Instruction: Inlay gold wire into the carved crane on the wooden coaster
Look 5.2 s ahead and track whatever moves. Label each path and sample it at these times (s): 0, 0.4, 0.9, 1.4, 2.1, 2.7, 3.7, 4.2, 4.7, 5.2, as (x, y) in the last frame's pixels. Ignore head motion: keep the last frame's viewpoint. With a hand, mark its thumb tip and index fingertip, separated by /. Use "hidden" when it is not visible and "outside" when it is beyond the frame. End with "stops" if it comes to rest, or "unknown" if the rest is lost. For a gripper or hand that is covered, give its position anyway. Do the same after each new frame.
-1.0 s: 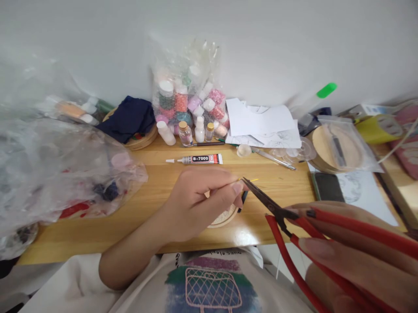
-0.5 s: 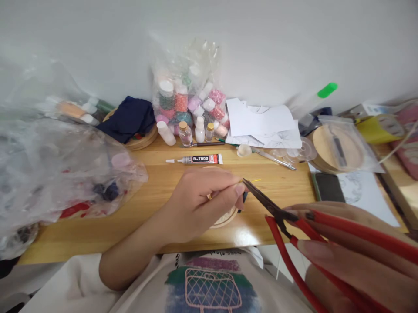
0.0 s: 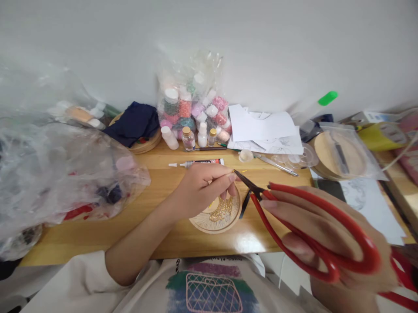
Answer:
red-handled scissors: (297, 219) (264, 194) (257, 181) (298, 175) (272, 201) (276, 200) stops
B-7000 glue tube: (202, 163) (202, 163) (202, 163) (202, 163) (202, 163) (202, 163) (202, 163) (206, 166) (255, 238) (275, 240)
small white glue cap: (172, 165) (172, 165) (172, 165) (172, 165) (172, 165) (172, 165) (172, 165) (183, 179) (196, 198) (214, 222)
short piece of gold wire: (234, 172) (232, 165) (233, 161) (227, 164) (225, 212) (220, 307) hidden hidden hidden hidden
left hand: (234, 175)/(234, 198) (235, 167)/(232, 184) (234, 162)/(231, 176) (227, 163)/(226, 175) (213, 223)/(215, 230) outside (198, 210)/(200, 218) (191, 172)/(193, 171) (211, 231)/(221, 229) (208, 231)/(209, 234)
right hand: (286, 243)/(256, 205) (254, 200)/(243, 181) (254, 184)/(250, 171) (291, 172)/(286, 168) (277, 217)/(264, 208) (225, 307)/(216, 312) (249, 201)/(244, 203) (249, 204)/(246, 206) (257, 213)/(237, 204) (283, 220)/(261, 219)

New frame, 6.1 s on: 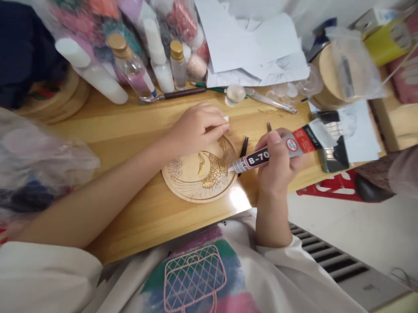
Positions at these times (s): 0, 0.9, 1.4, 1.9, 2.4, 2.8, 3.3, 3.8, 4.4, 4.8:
B-7000 glue tube: (278, 150) (269, 155) (269, 155) (269, 156) (270, 156) (270, 156) (271, 157) stops
right hand: (273, 131)/(257, 152) (252, 142)/(245, 156) (252, 143)/(246, 158) (251, 142)/(245, 158) (251, 143)/(246, 159) (250, 144)/(250, 161) (251, 145)/(248, 158) (250, 145)/(248, 159) stops

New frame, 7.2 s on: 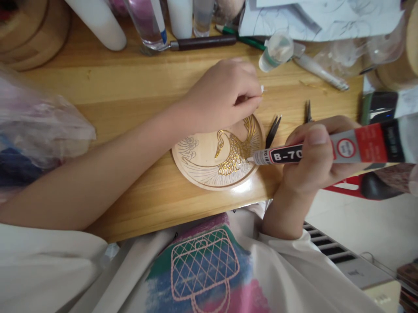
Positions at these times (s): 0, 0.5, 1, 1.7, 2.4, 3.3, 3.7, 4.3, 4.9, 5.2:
B-7000 glue tube: (332, 150) (334, 151) (331, 152) (352, 146) (385, 112) hidden hidden hidden hidden hidden
left hand: (258, 100)/(242, 115) (260, 99)/(242, 116) (258, 99)/(242, 116) (260, 100)/(242, 116) (313, 115)/(303, 124) unknown
right hand: (316, 129)/(288, 148) (314, 128)/(286, 149) (316, 132)/(292, 148) (331, 121)/(310, 149) outside/(382, 106) unknown

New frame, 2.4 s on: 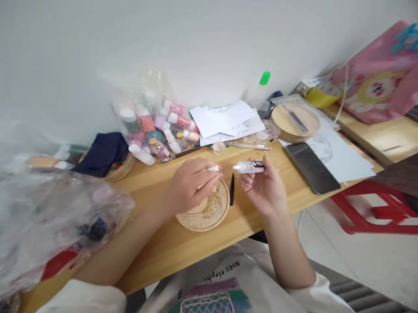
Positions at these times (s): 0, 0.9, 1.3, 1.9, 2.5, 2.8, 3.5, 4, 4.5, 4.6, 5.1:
B-7000 glue tube: (253, 167) (258, 179) (256, 180) (260, 181) (275, 181) (268, 180) (176, 168) stops
small white glue cap: (214, 169) (224, 188) (222, 190) (214, 190) (211, 186) (208, 184) (162, 182) (146, 182) stops
black tweezers: (232, 190) (232, 190) (232, 190) (232, 190) (232, 190) (232, 190) (232, 190) (243, 198) (272, 223) (276, 230) (267, 255)
left hand: (217, 177)/(222, 179) (227, 204)/(239, 208) (222, 204)/(234, 211) (215, 207)/(227, 210) (210, 200)/(215, 204) (208, 197)/(210, 201) (166, 179)/(168, 185) (189, 209)/(197, 213) (214, 226)/(223, 237) (219, 231)/(227, 245) (222, 233)/(229, 240)
right hand: (260, 148)/(253, 165) (268, 164)/(257, 172) (268, 167)/(256, 173) (273, 166)/(261, 175) (278, 169)/(267, 173) (268, 168)/(260, 173) (233, 178)/(232, 172) (243, 183)/(235, 181) (250, 208)/(246, 202) (255, 213)/(251, 207) (243, 239)/(244, 229)

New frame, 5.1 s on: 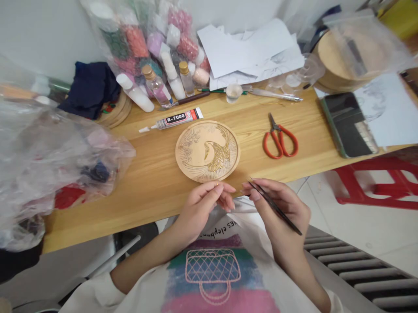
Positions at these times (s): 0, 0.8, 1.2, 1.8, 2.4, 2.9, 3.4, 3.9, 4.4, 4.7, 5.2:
black tweezers: (276, 208) (263, 206) (256, 202) (250, 196) (249, 190) (242, 171) (240, 167) (236, 166) (236, 166) (235, 166) (238, 167)
short piece of gold wire: (240, 189) (235, 178) (231, 177) (228, 176) (228, 174) (228, 163) stops
left hand: (229, 184)/(234, 192) (230, 174)/(237, 175) (229, 175)/(236, 169) (231, 178)/(238, 167) (231, 181)/(236, 168) (205, 165)/(214, 157) (219, 170)/(220, 148) (219, 173)/(222, 155) (218, 173)/(222, 159) stops
right hand: (250, 192)/(253, 183) (243, 198)/(247, 185) (239, 194)/(240, 182) (235, 192)/(235, 181) (235, 189)/(233, 179) (235, 175)/(232, 167) (233, 175)/(231, 164) (230, 175)/(227, 162) (230, 174)/(227, 163) (231, 174)/(226, 162) (232, 175)/(230, 164)

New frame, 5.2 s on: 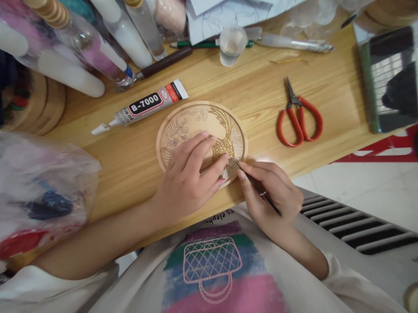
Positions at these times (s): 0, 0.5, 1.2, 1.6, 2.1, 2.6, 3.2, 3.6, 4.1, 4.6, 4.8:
black tweezers: (259, 189) (257, 187) (258, 187) (258, 187) (258, 186) (276, 178) (270, 168) (257, 213) (227, 224) (259, 185) (253, 185)
round wooden crane coaster: (201, 144) (201, 144) (201, 144) (201, 144) (201, 144) (201, 144) (206, 144) (213, 150) (223, 143) stops
left hand: (221, 175)/(227, 158) (221, 175)/(227, 157) (221, 176)/(225, 157) (222, 176)/(226, 155) (222, 175)/(227, 157) (223, 178)/(222, 151) (206, 199)/(203, 187) (190, 192)/(185, 170) (193, 152)/(199, 124) (206, 187)/(203, 171) (207, 187)/(207, 168)
right hand: (239, 177)/(238, 167) (238, 177)/(235, 167) (239, 177)/(237, 166) (238, 178)/(238, 168) (238, 178)/(237, 167) (253, 167)/(255, 158) (249, 162)/(244, 156) (241, 199)/(233, 197) (209, 220)/(201, 216) (238, 178)/(239, 165) (233, 179)/(227, 170)

